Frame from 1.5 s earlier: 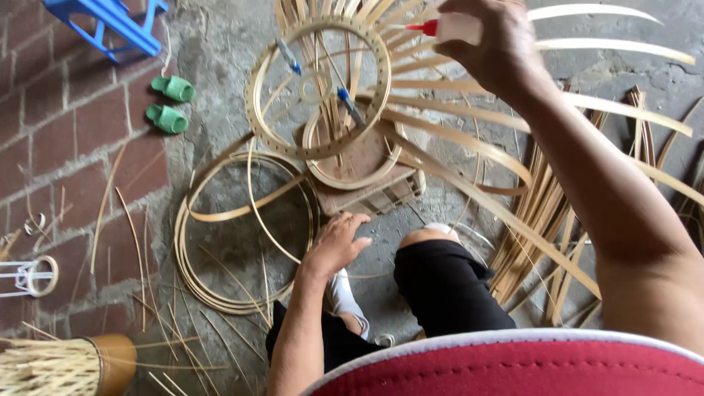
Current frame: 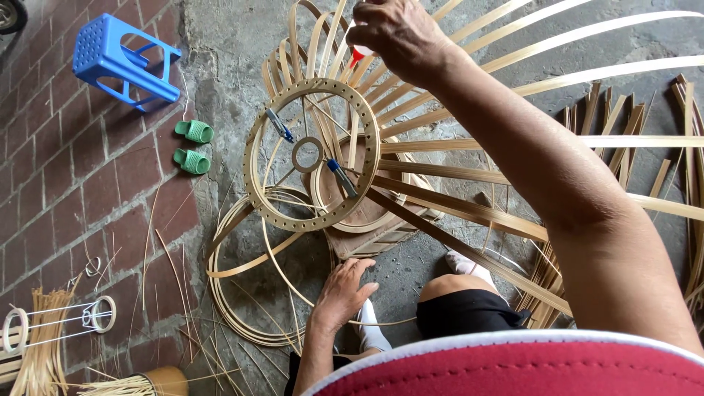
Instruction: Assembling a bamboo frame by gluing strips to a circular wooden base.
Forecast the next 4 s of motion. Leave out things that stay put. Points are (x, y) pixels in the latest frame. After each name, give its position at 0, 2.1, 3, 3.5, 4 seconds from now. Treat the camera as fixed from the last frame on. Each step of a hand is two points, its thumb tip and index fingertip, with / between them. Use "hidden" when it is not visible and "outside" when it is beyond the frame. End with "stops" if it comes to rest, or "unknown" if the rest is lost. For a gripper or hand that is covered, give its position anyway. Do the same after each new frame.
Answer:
glue bottle with red nozzle: (363, 46) (337, 30) (362, 42) (377, 49) (369, 62)
right hand: (359, 31)/(352, 38) (339, 21)/(324, 18) unknown

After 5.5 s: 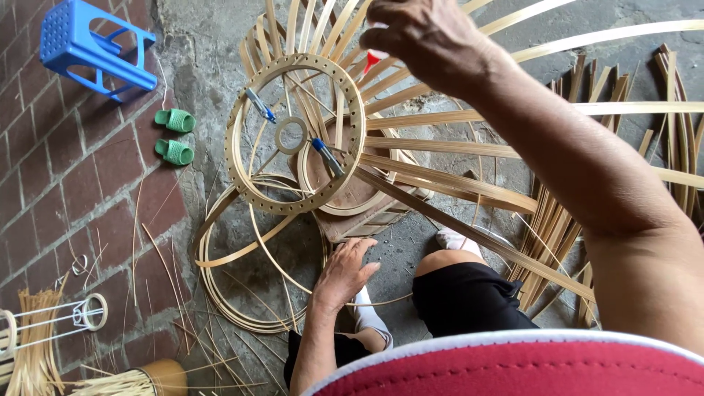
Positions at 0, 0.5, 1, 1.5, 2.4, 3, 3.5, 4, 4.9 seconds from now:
glue bottle with red nozzle: (376, 54) (368, 63) (378, 70) (376, 79) (381, 82) (372, 90) (372, 88) (369, 88) (373, 93)
right hand: (380, 36)/(367, 40) (372, 45)/(362, 47) (384, 51)/(373, 54) (388, 59)/(376, 59) (396, 67)/(378, 66) (384, 70)/(379, 69) (383, 70)/(378, 70) (380, 71)/(379, 72) (392, 88)/(381, 83)

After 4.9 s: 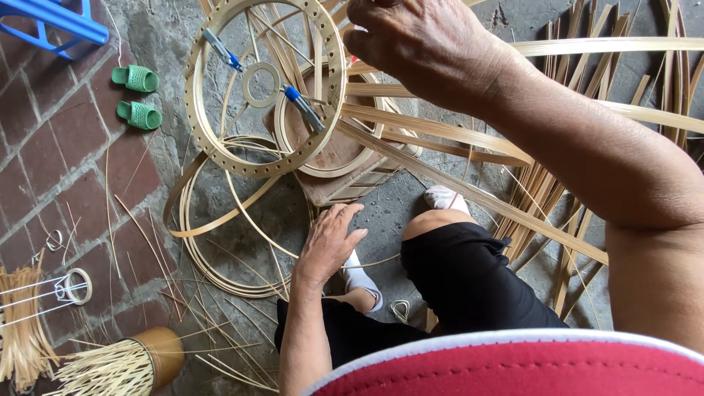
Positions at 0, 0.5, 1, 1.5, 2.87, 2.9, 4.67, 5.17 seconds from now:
glue bottle with red nozzle: (356, 49) (359, 53) (358, 52) (362, 44) (361, 60) (360, 61) outside outside
left hand: (366, 230)/(360, 203) (365, 231)/(359, 203) (365, 230)/(358, 203) (363, 230)/(355, 202) (359, 226)/(352, 198) (359, 226)/(352, 198) (322, 177)/(321, 151) unknown
right hand: (378, 42)/(365, 36) (365, 39)/(368, 21) (359, 44)/(365, 19) (378, 40)/(367, 24) (370, 67)/(361, 52) (369, 69)/(359, 54) outside outside

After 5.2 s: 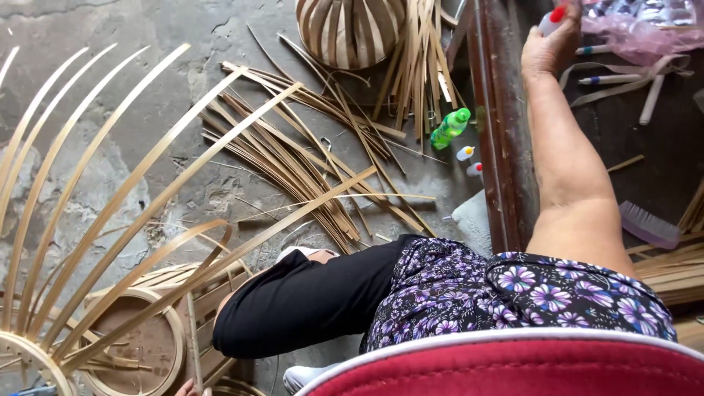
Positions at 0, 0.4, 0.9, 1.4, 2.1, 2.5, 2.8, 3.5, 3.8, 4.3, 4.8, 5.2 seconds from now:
circular wooden frame with bamboo ribs: (20, 374) (20, 374) outside outside outside outside outside outside outside outside outside outside
flat bamboo strip: hidden hidden hidden hidden (296, 237) (328, 229) (359, 246) (299, 205) (317, 236) (200, 393) outside outside
right hand: (535, 24)/(565, 1) (502, 15)/outside (314, 323)/(298, 337) (350, 278)/(348, 277) (333, 245)/(330, 228) (341, 232)/(343, 217) (330, 232)/(327, 223) (325, 208)/(328, 207) (341, 225)/(342, 223) (214, 395)/(187, 393) outside outside

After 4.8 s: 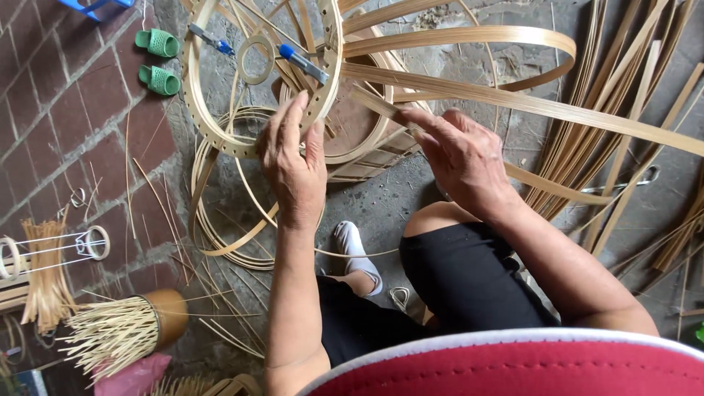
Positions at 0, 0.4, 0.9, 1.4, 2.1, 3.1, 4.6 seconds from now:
circular wooden frame with bamboo ribs: (260, 61) (257, 61) (260, 62) (260, 61) (255, 68) (262, 63) (299, 20)
flat bamboo strip: (484, 163) (473, 151) (485, 156) (478, 149) (496, 152) (502, 157) (530, 102)
left hand: (319, 120)/(301, 93) (318, 124)/(303, 100) (320, 124)/(305, 102) (319, 123)/(305, 101) (329, 112)/(304, 108) (330, 118)/(306, 98) (321, 115)/(307, 104)
right hand: (420, 137)/(406, 110) (403, 138)/(389, 109) (400, 134)/(386, 108) (397, 130)/(386, 102) (398, 126)/(381, 105) (399, 138)/(392, 106) (570, 217)/(567, 217)

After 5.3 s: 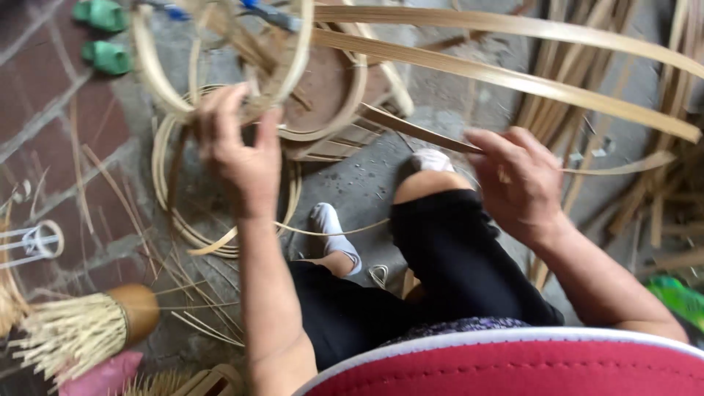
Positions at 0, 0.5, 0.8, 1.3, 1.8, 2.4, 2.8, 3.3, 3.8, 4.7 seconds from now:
circular wooden frame with bamboo ribs: (222, 27) (191, 46) (198, 42) (198, 51) (204, 44) (240, 21) (233, 16) (224, 23) (232, 24) (205, 43)
flat bamboo strip: (517, 163) (421, 141) (425, 137) (459, 153) (469, 153) (477, 73) stops
flat bamboo strip: hidden hidden hidden hidden hidden (562, 148) (561, 154) (571, 109) (447, 147) (419, 126)
left hand: (280, 105)/(244, 86) (269, 108)/(252, 84) (277, 106)/(255, 84) (278, 95)/(257, 97) (281, 105)/(253, 86) (267, 114)/(248, 101) (277, 102)/(262, 86) (285, 97)/(262, 90) (310, 122)/(293, 108) (283, 96)/(261, 69)
right hand: (473, 152)/(473, 131) (379, 131)/(363, 105) (375, 128)/(362, 103) (373, 132)/(353, 107) (374, 150)/(360, 133) (514, 183)/(514, 177) (551, 184)/(558, 186) (585, 199)/(569, 208) (553, 205)/(544, 221) (404, 132)/(390, 104)

